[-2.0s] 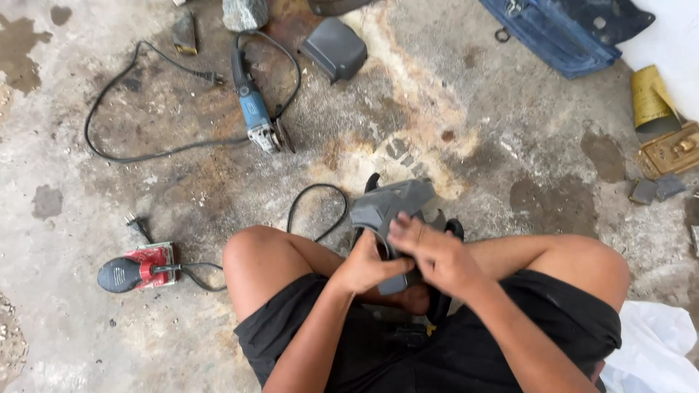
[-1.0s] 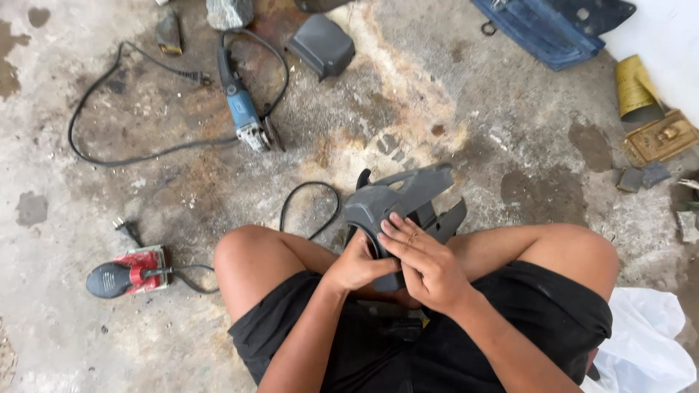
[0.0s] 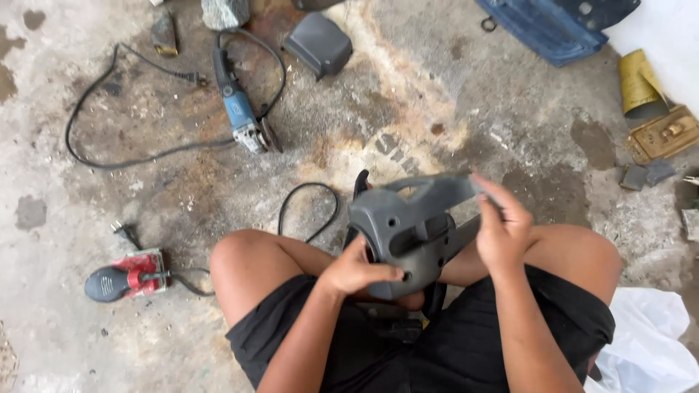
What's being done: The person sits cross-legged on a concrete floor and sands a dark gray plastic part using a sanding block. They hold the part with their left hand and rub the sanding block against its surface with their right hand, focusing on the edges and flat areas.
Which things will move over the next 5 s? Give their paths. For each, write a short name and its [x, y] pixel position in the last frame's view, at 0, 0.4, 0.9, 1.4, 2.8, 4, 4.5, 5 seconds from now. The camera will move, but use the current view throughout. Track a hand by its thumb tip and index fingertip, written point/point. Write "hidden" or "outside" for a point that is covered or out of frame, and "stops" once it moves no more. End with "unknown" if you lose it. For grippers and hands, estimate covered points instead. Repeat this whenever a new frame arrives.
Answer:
dark gray plastic housing with round hole: [408, 227] [406, 225] [404, 218] [403, 207] [393, 193] [393, 197] [396, 202] [400, 203]
flat gray sanding block: [487, 199] [487, 200] [482, 204] [473, 203] hidden hidden hidden hidden
left hand: [402, 275]/[400, 233] [392, 276]/[386, 226] [394, 281]/[388, 234] [396, 276]/[394, 256] [407, 252]/[404, 230] [408, 257]/[403, 235] [414, 257]/[409, 228] [419, 253]/[404, 244]
right hand: [482, 196]/[473, 179] [489, 201]/[492, 185] [473, 205]/[471, 192] [475, 204]/[465, 185] [404, 239]/[389, 214] [403, 236]/[388, 213] [416, 222]/[400, 197] [419, 225]/[406, 200]

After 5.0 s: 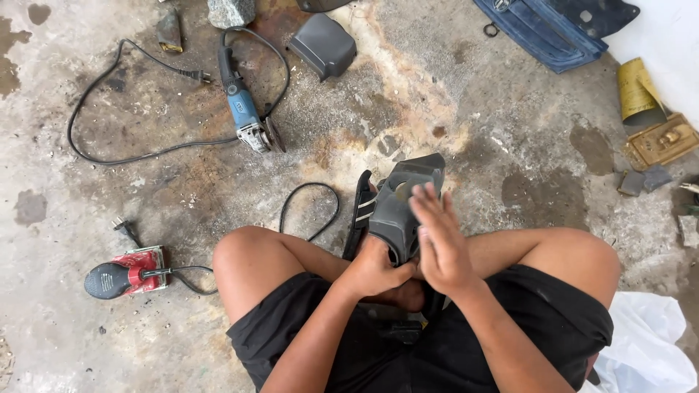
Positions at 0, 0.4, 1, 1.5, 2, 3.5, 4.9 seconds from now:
dark gray plastic housing with round hole: [404, 203] [409, 200] [403, 210] [400, 205] [406, 200] [412, 215] [432, 217]
flat gray sanding block: hidden hidden hidden hidden hidden [469, 190] [485, 239]
left hand: [422, 253]/[407, 244] [423, 254]/[408, 251] [423, 255]/[405, 262] [413, 266]/[414, 241] [415, 261]/[417, 240] [415, 276]/[407, 263] [410, 285]/[399, 280]
right hand: [422, 226]/[410, 200] [398, 256]/[383, 228] [404, 265]/[398, 202] [391, 286]/[380, 209] [379, 305]/[380, 217] [472, 197]/[467, 175] [495, 250]/[489, 232]

